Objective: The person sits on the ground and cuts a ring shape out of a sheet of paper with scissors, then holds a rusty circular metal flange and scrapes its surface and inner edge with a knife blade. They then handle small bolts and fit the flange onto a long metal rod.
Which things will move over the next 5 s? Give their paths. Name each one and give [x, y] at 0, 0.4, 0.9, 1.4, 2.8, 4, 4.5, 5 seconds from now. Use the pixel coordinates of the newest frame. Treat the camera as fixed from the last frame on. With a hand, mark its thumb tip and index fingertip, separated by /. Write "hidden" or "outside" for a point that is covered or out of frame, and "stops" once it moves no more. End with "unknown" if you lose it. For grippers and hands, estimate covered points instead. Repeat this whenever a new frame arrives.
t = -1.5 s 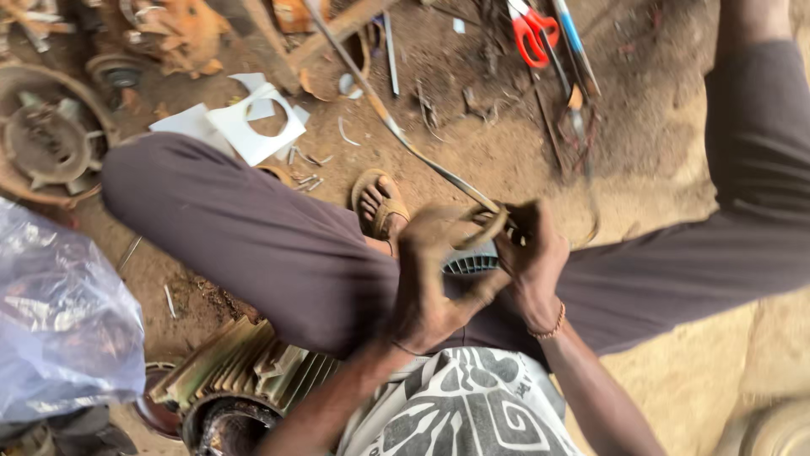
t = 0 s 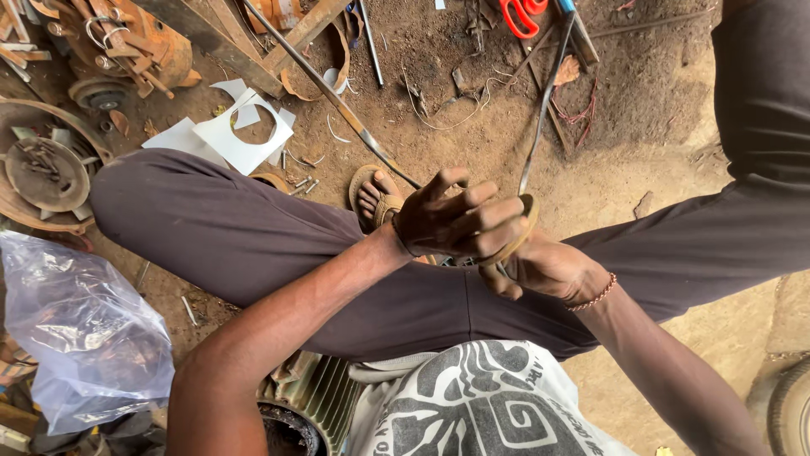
rusty circular metal flange: [509, 232] [494, 234] [490, 204] [479, 210] [484, 178] [499, 147] [497, 150] [517, 172]
long bent metal rod: [363, 134] [399, 125] [389, 122] [379, 132] [380, 109] [363, 117] [359, 102] [382, 101]
left hand: [510, 231]/[521, 219] [464, 219]/[442, 155] [512, 209]/[494, 177] [508, 200]/[486, 195] [454, 153]/[468, 154] [524, 164]/[469, 129] [536, 153]/[465, 132] [530, 199]/[488, 134]
right hand: [506, 244]/[493, 258] [506, 234]/[503, 196] [502, 217]/[517, 188] [504, 227]/[510, 226] [494, 192]/[477, 173] [514, 183]/[512, 173] [528, 183]/[530, 168] [540, 210]/[524, 206]

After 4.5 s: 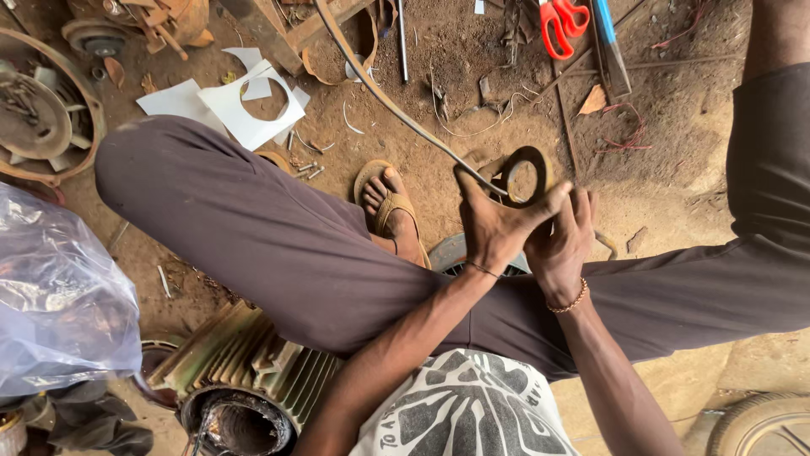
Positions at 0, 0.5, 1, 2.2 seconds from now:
rusty circular metal flange: [521, 177] [536, 202] [526, 238] [528, 203]
long bent metal rod: [390, 105] [413, 108] [436, 102] [425, 123]
left hand: [564, 190]/[493, 154] [554, 237]/[518, 162] [527, 285]/[531, 196] [551, 247]/[523, 165]
right hand: [543, 213]/[549, 200] [548, 239]/[532, 232] [531, 252]/[508, 210] [518, 242]/[505, 219]

